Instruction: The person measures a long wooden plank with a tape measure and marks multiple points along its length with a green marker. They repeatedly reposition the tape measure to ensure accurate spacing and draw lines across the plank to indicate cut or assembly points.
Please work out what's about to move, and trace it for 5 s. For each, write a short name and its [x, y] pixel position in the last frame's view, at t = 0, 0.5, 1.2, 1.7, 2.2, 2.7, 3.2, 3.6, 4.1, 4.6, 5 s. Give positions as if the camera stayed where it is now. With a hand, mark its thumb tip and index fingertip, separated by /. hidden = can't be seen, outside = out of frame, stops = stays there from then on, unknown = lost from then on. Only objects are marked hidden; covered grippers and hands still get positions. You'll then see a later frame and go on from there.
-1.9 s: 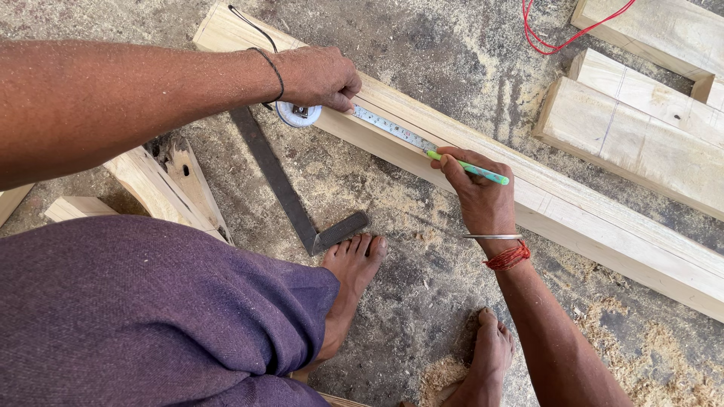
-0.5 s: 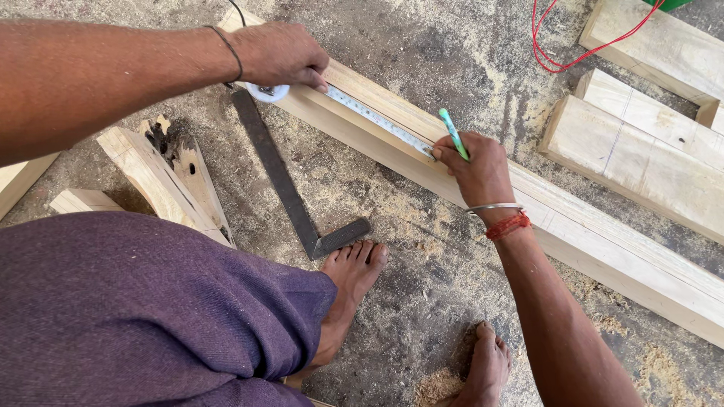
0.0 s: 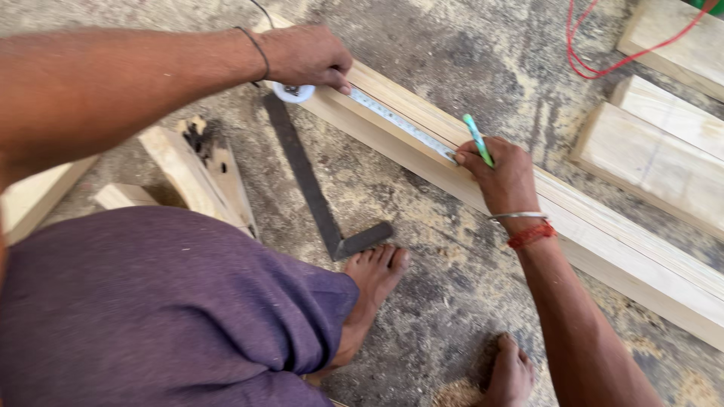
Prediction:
white tape measure: [293, 90] [264, 63] [264, 76] [263, 86] [265, 92] [265, 92] [267, 92] [269, 87] [273, 82] stops
green marker pen: [478, 140] [481, 148] [481, 146] [480, 145] [481, 144] [481, 143] [480, 143] [479, 144] [481, 142] [529, 108] [410, 112]
left hand: [347, 94]/[327, 85] [315, 77]/[298, 63] [327, 90]/[290, 77] [327, 90]/[297, 84] [329, 91]/[299, 90] [331, 88]/[299, 89] [332, 89]/[304, 87] [331, 95]/[298, 87] stops
right hand: [457, 155]/[461, 159] [459, 164]/[464, 167] [459, 163]/[464, 165] [458, 162]/[464, 165] [459, 160]/[464, 165] [459, 159]/[464, 163] [459, 160]/[464, 163] [457, 162]/[462, 164] [463, 157]/[466, 166] [523, 87]/[482, 118] [391, 97]/[380, 95]

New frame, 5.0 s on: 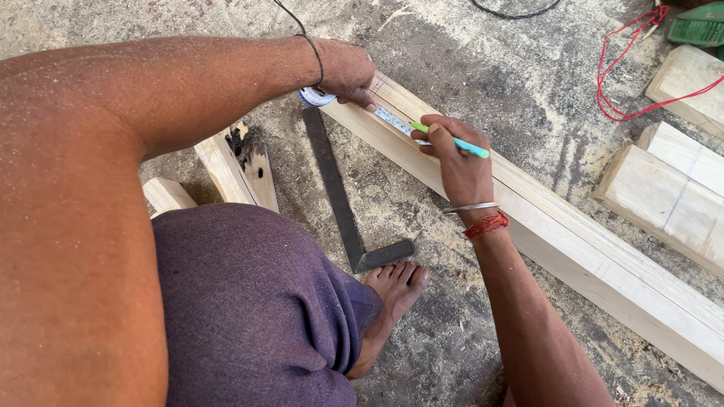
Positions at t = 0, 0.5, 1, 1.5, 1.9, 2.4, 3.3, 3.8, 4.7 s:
white tape measure: [317, 96] [320, 96] [321, 97] [320, 97] [319, 97] [320, 96] [319, 95] [322, 95] [452, 102]
green marker pen: [450, 139] [446, 141] [446, 142] [440, 146] [437, 151] [436, 149] [437, 147] [444, 144] [599, 139]
left hand: [370, 115]/[336, 105] [372, 116]/[337, 104] [372, 115]/[337, 104] [372, 116]/[335, 104] [372, 114]/[337, 104] [372, 114]/[336, 103] [372, 115]/[337, 104] [374, 115]/[339, 104] [525, 125]/[483, 114]
right hand: [435, 124]/[422, 120] [428, 132]/[420, 128] [427, 132]/[420, 129] [419, 139]/[415, 133] [419, 143]/[415, 137] [417, 142]/[415, 136] [418, 140]/[414, 135] [425, 136]/[418, 136] [580, 152]/[575, 131]

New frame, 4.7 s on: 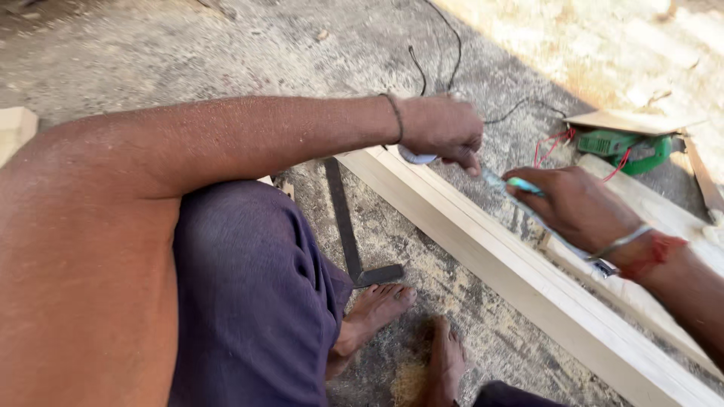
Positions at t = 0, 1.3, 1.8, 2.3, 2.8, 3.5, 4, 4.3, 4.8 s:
white tape measure: [419, 153] [339, 97] [320, 142] [317, 142] [313, 141] [309, 136] [310, 141] stops
green marker pen: [524, 185] [502, 195] [470, 206] [466, 205] [473, 211] [453, 192] [444, 192] stops
left hand: [471, 172]/[442, 165] [380, 111]/[370, 112] [354, 144]/[348, 139] [353, 146]/[346, 138] [346, 145]/[337, 137] [343, 138]/[334, 132] [342, 142]/[334, 135] stops
right hand: [510, 192]/[508, 182] [485, 206]/[497, 200] [457, 209]/[463, 211] [453, 210]/[457, 211] [460, 217]/[467, 218] [440, 198]/[445, 201] [432, 200]/[441, 204] stops

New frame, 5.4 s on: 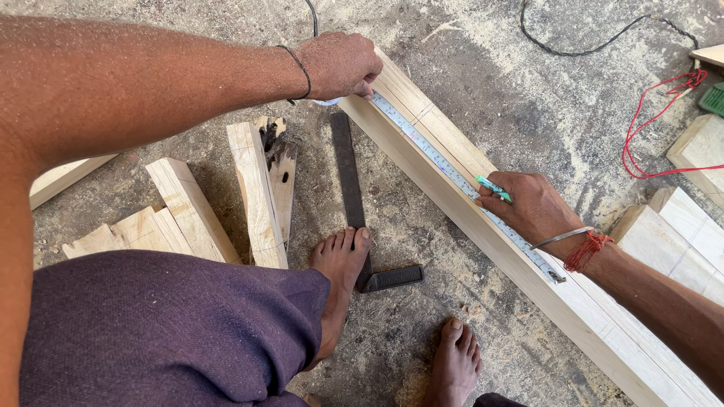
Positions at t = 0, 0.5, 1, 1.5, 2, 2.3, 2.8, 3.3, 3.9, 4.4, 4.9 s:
white tape measure: [326, 101] [325, 101] [325, 101] [327, 101] [324, 95] [319, 74] [354, 104] [342, 101] [329, 101] stops
green marker pen: [493, 188] [493, 188] [493, 189] [494, 189] [511, 197] [603, 264] [502, 177] [488, 175] [474, 168] stops
left hand: [369, 100]/[356, 86] [367, 101]/[357, 87] [368, 102]/[355, 85] [368, 102]/[357, 87] [365, 102]/[354, 87] [363, 78]/[354, 71] [396, 109]/[390, 103] [383, 101]/[374, 93] [369, 100]/[359, 91] stops
right hand: [477, 199]/[487, 202] [476, 198]/[486, 200] [477, 199]/[485, 197] [477, 199]/[485, 199] [497, 209]/[505, 207] [599, 290]/[603, 284] [485, 183]/[486, 176] [472, 183]/[475, 185] [458, 178]/[464, 181] stops

